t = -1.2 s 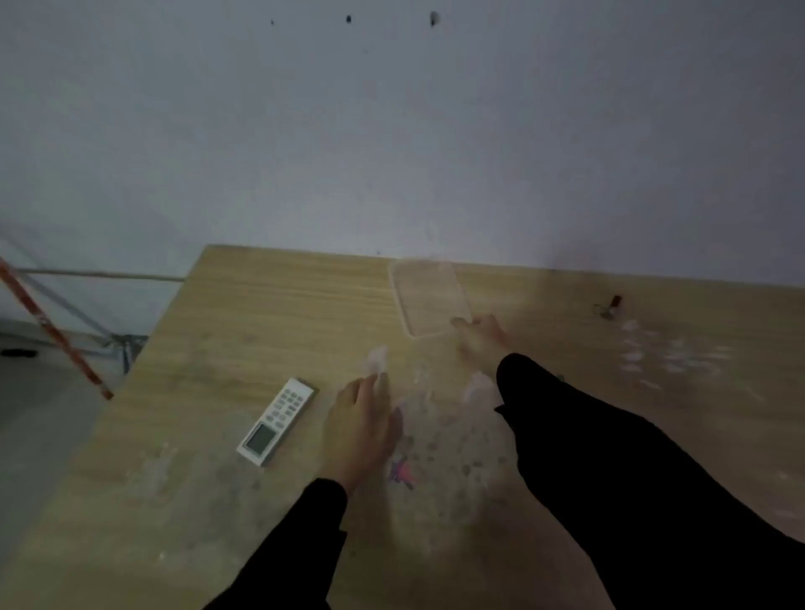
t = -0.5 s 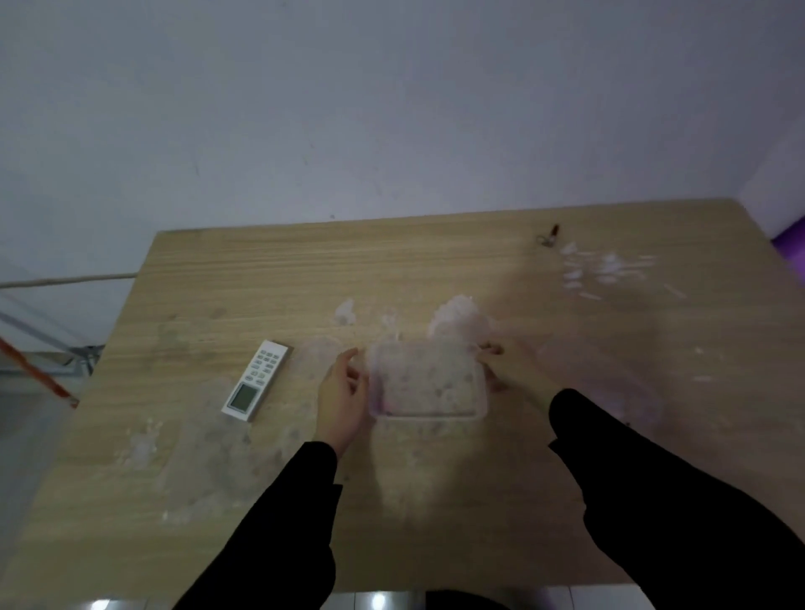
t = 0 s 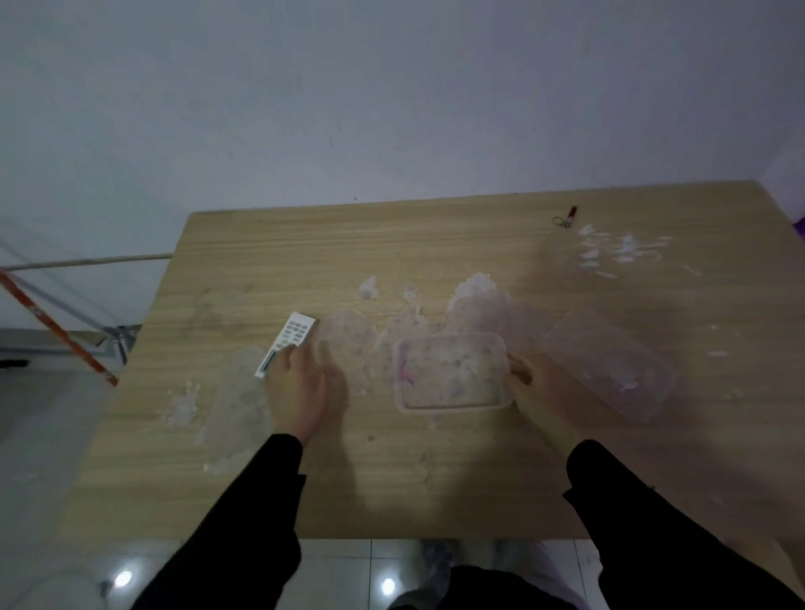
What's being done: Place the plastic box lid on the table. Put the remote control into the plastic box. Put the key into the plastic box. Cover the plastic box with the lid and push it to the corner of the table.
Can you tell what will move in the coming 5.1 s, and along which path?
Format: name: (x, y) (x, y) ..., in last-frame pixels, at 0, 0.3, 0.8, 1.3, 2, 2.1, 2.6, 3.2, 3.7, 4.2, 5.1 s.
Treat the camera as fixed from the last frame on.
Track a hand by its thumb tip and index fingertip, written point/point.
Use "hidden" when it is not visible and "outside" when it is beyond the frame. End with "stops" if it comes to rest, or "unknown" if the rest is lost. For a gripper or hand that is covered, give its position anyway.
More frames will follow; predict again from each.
clear plastic lid: (609, 365) (609, 365) (609, 365) (609, 365) (609, 365) (609, 365) (609, 365) (609, 365) (609, 365) (618, 365) (471, 357)
white remote control: (286, 346) (288, 348) (449, 369) (451, 393) stops
key with red tag: (566, 219) (566, 219) (566, 219) (566, 219) (566, 219) (566, 219) (549, 232) (460, 343) (445, 358) (457, 352) (441, 354)
left hand: (320, 370)/(308, 356) (297, 384)/(281, 368) (416, 393)/(421, 353) (426, 398)/(433, 378) (502, 307)/(477, 289) (504, 306)/(474, 287) (497, 293)/(487, 275) (454, 342)/(455, 344) (425, 352)/(424, 357) (448, 346)/(445, 340) (417, 337)/(425, 338)
right hand: (500, 368)/(497, 355) (506, 378)/(499, 366) (506, 376)/(503, 365) (506, 373)/(503, 367) (573, 240)/(578, 238) (566, 213)/(576, 222) (550, 244)/(557, 243) (472, 350)/(470, 347) (475, 366)/(469, 368) (556, 368)/(561, 355) (529, 345)/(523, 318)

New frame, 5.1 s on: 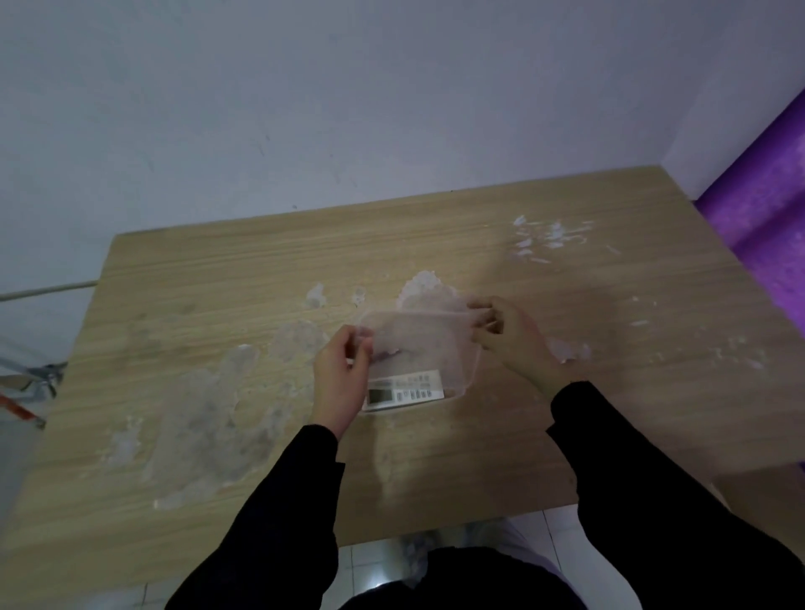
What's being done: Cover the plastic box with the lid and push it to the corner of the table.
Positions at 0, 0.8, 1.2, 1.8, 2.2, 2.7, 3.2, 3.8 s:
clear plastic box: (409, 376) (409, 376) (409, 376) (409, 376) (409, 376) (409, 376) (438, 346) (583, 249)
clear plastic lid: (419, 352) (397, 363) (401, 363) (395, 362) (397, 360) (400, 359) (441, 337) (594, 236)
white remote control: (404, 390) (404, 390) (404, 390) (404, 390) (404, 390) (404, 390) (438, 367) (584, 263)
key with red tag: (391, 353) (391, 353) (391, 353) (391, 353) (402, 347) (416, 339) (430, 331) (578, 235)
left hand: (365, 339)/(372, 339) (355, 364)/(345, 367) (385, 366)/(368, 331) (394, 366)/(369, 334) (401, 362)/(392, 324) (401, 366)/(394, 335) (439, 379)/(432, 356) (575, 276)/(571, 271)
right hand: (473, 335)/(465, 309) (436, 349)/(441, 320) (425, 365)/(434, 327) (407, 363)/(420, 328) (405, 362)/(405, 326) (406, 360)/(406, 325) (471, 374)/(454, 360) (622, 274)/(604, 264)

